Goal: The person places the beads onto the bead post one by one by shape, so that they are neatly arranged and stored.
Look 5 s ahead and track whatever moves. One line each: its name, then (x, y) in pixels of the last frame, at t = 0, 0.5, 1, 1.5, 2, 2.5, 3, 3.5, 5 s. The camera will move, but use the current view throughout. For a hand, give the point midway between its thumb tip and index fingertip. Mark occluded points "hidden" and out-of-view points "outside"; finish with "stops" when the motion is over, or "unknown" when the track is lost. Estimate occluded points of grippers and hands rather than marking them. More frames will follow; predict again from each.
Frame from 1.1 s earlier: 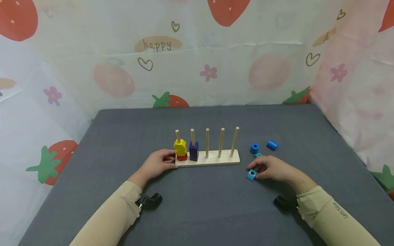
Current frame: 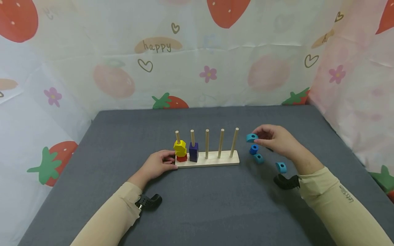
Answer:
teal semicircular bead: (252, 138) (242, 115) (217, 119) (207, 124) (206, 127) (207, 130) (207, 132) (207, 137) (206, 156)
right hand: (246, 138) (238, 116) (215, 120) (205, 124) (204, 128) (205, 130) (206, 131) (207, 135) (207, 152)

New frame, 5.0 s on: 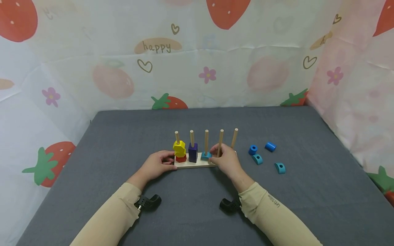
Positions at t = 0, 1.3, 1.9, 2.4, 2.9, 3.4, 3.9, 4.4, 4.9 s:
teal semicircular bead: (257, 159) (257, 159) (257, 159) (257, 159) (258, 158) (255, 160) (255, 158) (259, 144) (256, 129)
right hand: (207, 153) (214, 146) (241, 146) (251, 150) (250, 155) (249, 158) (249, 155) (253, 143) (250, 129)

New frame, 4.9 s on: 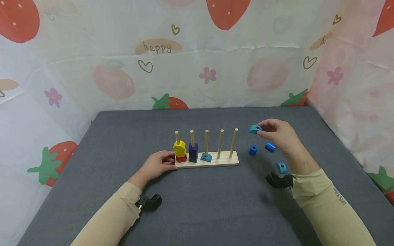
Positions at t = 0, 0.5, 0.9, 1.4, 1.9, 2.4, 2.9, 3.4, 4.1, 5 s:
teal semicircular bead: (255, 128) (232, 120) (217, 123) (208, 127) (206, 131) (206, 136) (206, 142) (206, 150) (206, 154) (206, 155)
right hand: (250, 129) (228, 121) (214, 124) (206, 127) (204, 132) (204, 134) (206, 139) (205, 149) (206, 151) (221, 147)

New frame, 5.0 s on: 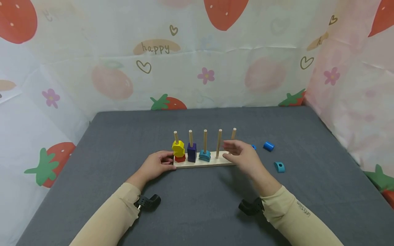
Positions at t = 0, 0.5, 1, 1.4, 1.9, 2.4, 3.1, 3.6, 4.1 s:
teal semicircular bead: (280, 167) (280, 167) (280, 167) (279, 167) (278, 165) (275, 163) (260, 130) (234, 118) (213, 123)
right hand: (219, 147) (249, 142) (269, 149) (271, 158) (270, 163) (268, 162) (254, 132) (231, 121) (212, 125)

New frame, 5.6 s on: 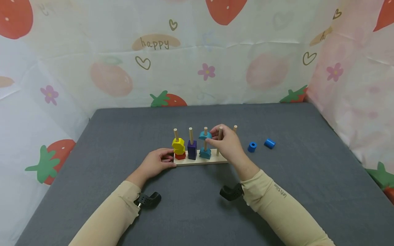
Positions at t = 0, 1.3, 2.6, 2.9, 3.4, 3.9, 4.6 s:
teal semicircular bead: (205, 136) (205, 148) stops
right hand: (206, 135) (205, 147) (215, 121) (231, 118) (247, 126) (248, 137) (245, 144)

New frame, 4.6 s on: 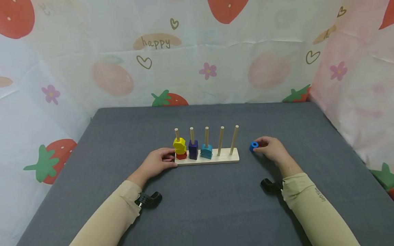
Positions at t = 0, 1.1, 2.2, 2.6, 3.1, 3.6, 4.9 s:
blue cylindrical bead: (254, 146) (247, 116) (222, 126) (222, 132) (220, 143) (219, 152) (219, 153)
right hand: (247, 144) (240, 116) (217, 127) (217, 132) (217, 143) (216, 150) (242, 134)

